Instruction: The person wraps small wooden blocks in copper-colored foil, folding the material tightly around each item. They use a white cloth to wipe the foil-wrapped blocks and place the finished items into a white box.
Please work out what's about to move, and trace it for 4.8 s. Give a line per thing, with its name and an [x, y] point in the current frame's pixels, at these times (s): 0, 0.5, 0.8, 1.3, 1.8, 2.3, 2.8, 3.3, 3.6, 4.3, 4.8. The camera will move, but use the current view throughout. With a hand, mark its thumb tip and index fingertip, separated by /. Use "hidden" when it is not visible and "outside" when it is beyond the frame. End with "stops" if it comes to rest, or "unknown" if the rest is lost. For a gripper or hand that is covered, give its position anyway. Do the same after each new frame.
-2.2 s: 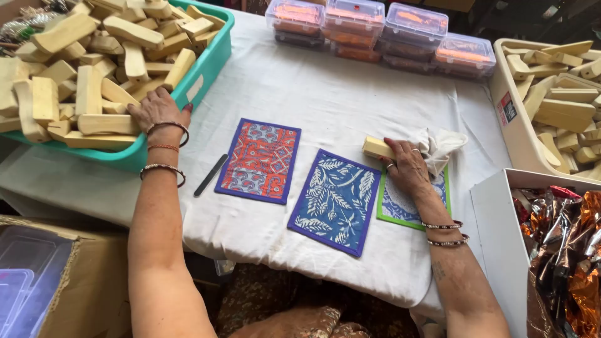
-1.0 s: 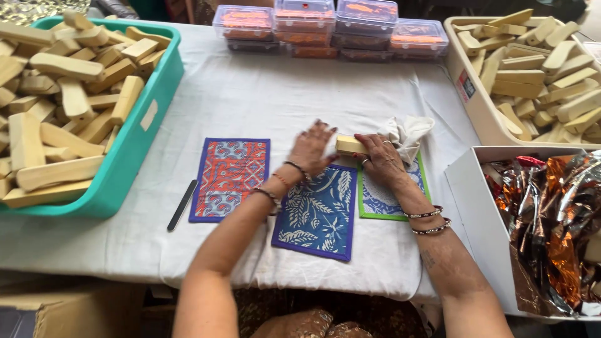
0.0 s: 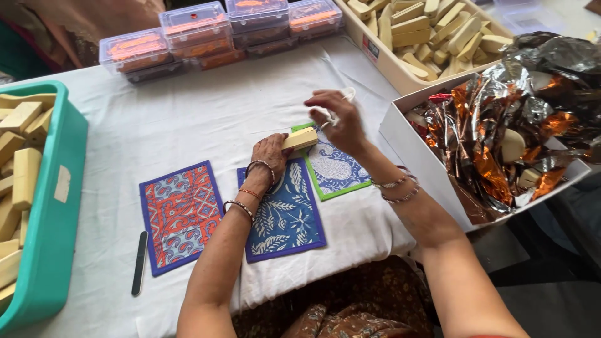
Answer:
pale wooden block stack: [298, 140] [297, 140] [296, 140] [298, 140] [298, 140] [299, 141] [298, 140] [299, 140] [272, 129] [298, 129] [293, 126]
orange and silver foil sheet: hidden hidden hidden hidden hidden [497, 130] [488, 123] [415, 65] [289, 123] [264, 115] [267, 110]
copper-brown foil sheet: hidden hidden hidden hidden hidden hidden hidden hidden [298, 131] [271, 116] [281, 104]
left hand: [292, 148]/[285, 136] [290, 148]/[284, 136] [290, 148]/[284, 135] [291, 150]/[285, 137] [291, 149]/[285, 137] [292, 149]/[285, 136] [292, 149]/[285, 136] [293, 150]/[286, 134] [273, 139]/[265, 124] [286, 140]/[284, 121] [285, 134]/[284, 124]
right hand: [310, 112]/[308, 105] [528, 122]/[522, 121] [486, 147]/[507, 145] [519, 134]/[519, 136] [518, 135]/[517, 139] [506, 159]/[511, 158] [501, 154]/[501, 149] [469, 110]/[471, 114] [325, 157]/[326, 153] [292, 161]/[291, 148] [306, 136]/[307, 126]

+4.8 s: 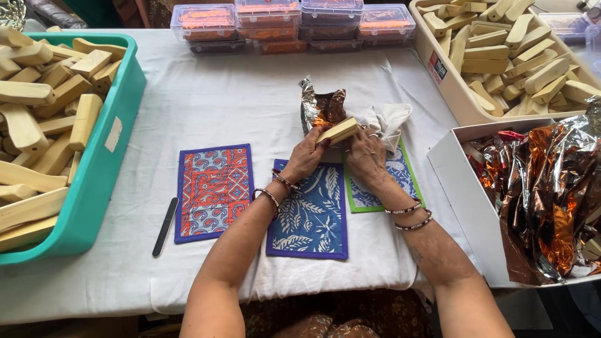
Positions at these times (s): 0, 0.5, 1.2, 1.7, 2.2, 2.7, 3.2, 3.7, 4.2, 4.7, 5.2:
pale wooden block stack: [338, 131] [338, 132] [334, 123] [335, 137] [338, 140] [340, 145] [328, 144] [331, 143] [338, 134] [338, 134] [329, 143]
orange and silver foil sheet: [316, 111] [313, 113] [307, 108] [305, 115] [305, 116] [306, 118] [303, 116] [302, 120] [311, 105] [313, 117] [315, 119]
copper-brown foil sheet: [331, 107] [331, 109] [326, 113] [332, 122] [342, 128] [336, 121] [339, 117] stops
left hand: [328, 138]/[328, 127] [327, 137]/[327, 129] [326, 132]/[320, 116] [325, 139]/[319, 124] [327, 142]/[323, 129] [331, 151]/[328, 137] [326, 152]/[318, 131] [306, 141]/[290, 122] [308, 132]/[297, 106] [314, 138]/[295, 109] [305, 141]/[303, 107]
right hand: [348, 144]/[351, 134] [351, 139]/[358, 136] [333, 157]/[330, 144] [355, 135]/[354, 114] [382, 124]/[388, 117] [353, 128]/[356, 121] [331, 156]/[329, 129] [330, 155]/[333, 133] [335, 142]/[343, 126] [333, 144]/[341, 127] [333, 158]/[332, 132]

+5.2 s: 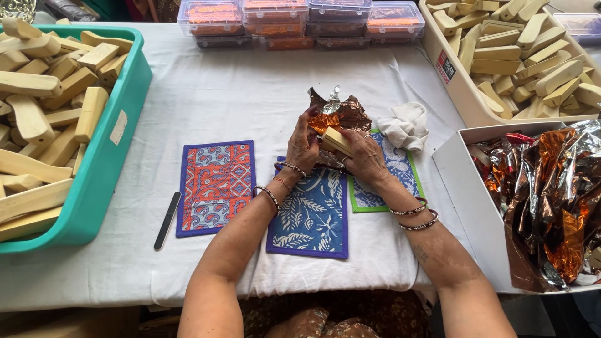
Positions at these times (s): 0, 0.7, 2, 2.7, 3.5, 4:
pale wooden block stack: [338, 142] [344, 135] [390, 118] [340, 133] [346, 141] hidden
orange and silver foil sheet: [325, 117] [321, 125] [354, 123] [346, 115] [336, 122] [334, 132]
left hand: [314, 139]/[313, 105] [322, 139]/[315, 120] [330, 158]/[334, 156] [340, 164]/[339, 153] [325, 138]/[324, 136] [321, 133]/[319, 124]
right hand: [341, 156]/[341, 130] [342, 146]/[351, 125] [375, 118]/[391, 118] [343, 146]/[343, 123] [338, 152]/[341, 134] [347, 137]/[348, 134]

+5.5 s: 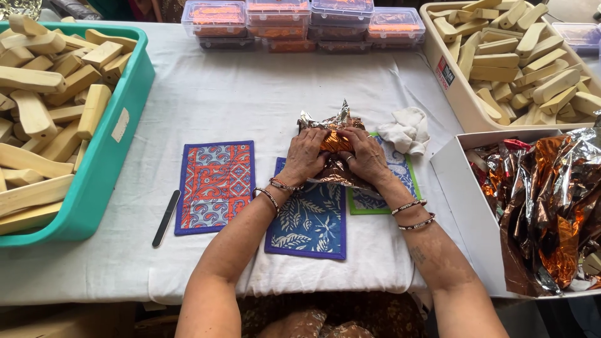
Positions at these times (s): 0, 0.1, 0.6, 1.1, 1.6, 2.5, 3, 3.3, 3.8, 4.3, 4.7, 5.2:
orange and silver foil sheet: [334, 138] [334, 138] [336, 129] [336, 139] [340, 144] [334, 143] [335, 138] [379, 103] [384, 103] [331, 135] [337, 137] [327, 137]
copper-brown foil sheet: [335, 172] [335, 172] [335, 172] [335, 172] [335, 172] [335, 172] [335, 172] [349, 157] [310, 136] [326, 152] [325, 129] [325, 129]
white wiping cloth: [406, 131] [406, 131] [406, 131] [406, 131] [406, 131] [406, 131] [406, 131] [406, 131] [432, 131] [426, 131] stops
left hand: [325, 156]/[327, 132] [327, 156]/[327, 130] [329, 156]/[326, 149] [323, 149]/[322, 128] [335, 146]/[331, 140] [330, 155]/[327, 133] [327, 144]/[323, 121] [346, 168]/[340, 152] [327, 155]/[323, 136] [308, 148]/[303, 117] [339, 140]/[320, 106] [434, 143]/[445, 112]
right hand: [341, 155]/[339, 132] [341, 154]/[339, 131] [352, 139]/[357, 126] [346, 147]/[340, 134] [348, 136]/[352, 137] [340, 157]/[340, 131] [346, 153]/[346, 130] [380, 120]/[390, 116] [385, 119]/[400, 110] [347, 148]/[353, 130] [346, 149]/[352, 130] [347, 148]/[351, 137]

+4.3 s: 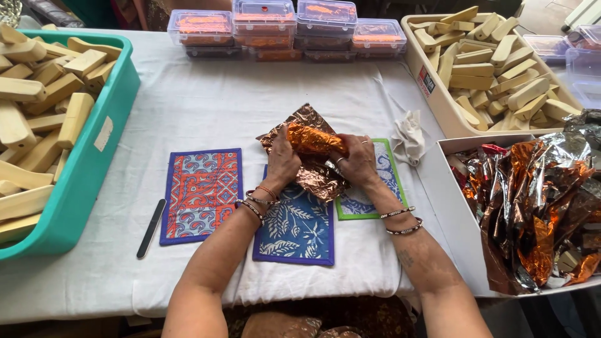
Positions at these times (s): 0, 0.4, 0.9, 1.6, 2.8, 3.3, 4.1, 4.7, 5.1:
orange and silver foil sheet: [315, 141] [320, 143] [311, 142] [325, 128] [328, 141] [324, 149] [316, 146] [314, 147] [310, 150]
copper-brown foil sheet: [310, 158] [308, 135] [308, 135] [310, 140] [330, 126] [324, 125] [322, 119] [318, 126] [318, 128]
left hand: [293, 154]/[287, 123] [321, 146]/[302, 112] [412, 148]/[421, 119] [324, 181]/[312, 166] [322, 155]/[299, 110] [318, 158]/[308, 119] [306, 143]/[308, 137] [293, 132]/[289, 119] [353, 177]/[352, 127]
right hand: [331, 154]/[337, 136] [330, 154]/[336, 136] [331, 154]/[335, 143] [338, 142]/[346, 130] [343, 146]/[340, 138] [337, 155]/[333, 144] [328, 162]/[323, 135] [330, 163]/[329, 142] [347, 176]/[350, 166]

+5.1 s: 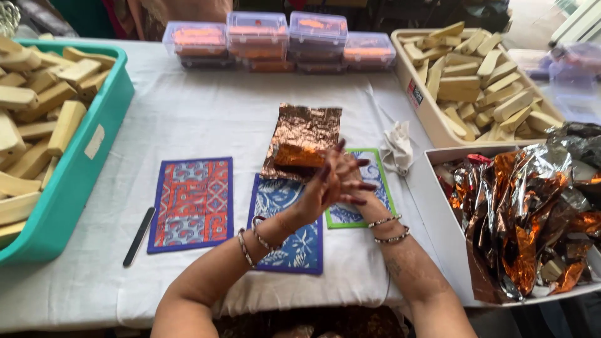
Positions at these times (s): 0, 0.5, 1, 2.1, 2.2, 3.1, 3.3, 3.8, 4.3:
orange and silver foil sheet: [300, 156] [298, 155] [298, 151] [317, 135] [313, 139] [313, 152] [320, 154] [324, 136] [323, 136]
copper-brown foil sheet: [304, 137] [304, 137] [304, 137] [318, 132] [323, 126] [318, 128] [321, 127] [329, 130] [327, 126]
left hand: [337, 183]/[338, 133] [326, 150]/[348, 149] [308, 145]/[325, 148] [306, 166]/[288, 136] [306, 155]/[271, 126] [301, 151]/[289, 135] [307, 161]/[309, 151] [305, 150]/[271, 121] [302, 160]/[302, 161]
right hand: [337, 182]/[341, 172] [353, 196]/[367, 188] [325, 165]/[320, 148] [330, 154]/[340, 138] [325, 158]/[331, 144] [324, 162]/[326, 145] [324, 164]/[323, 148] [337, 143]/[337, 137] [338, 143]/[338, 138]

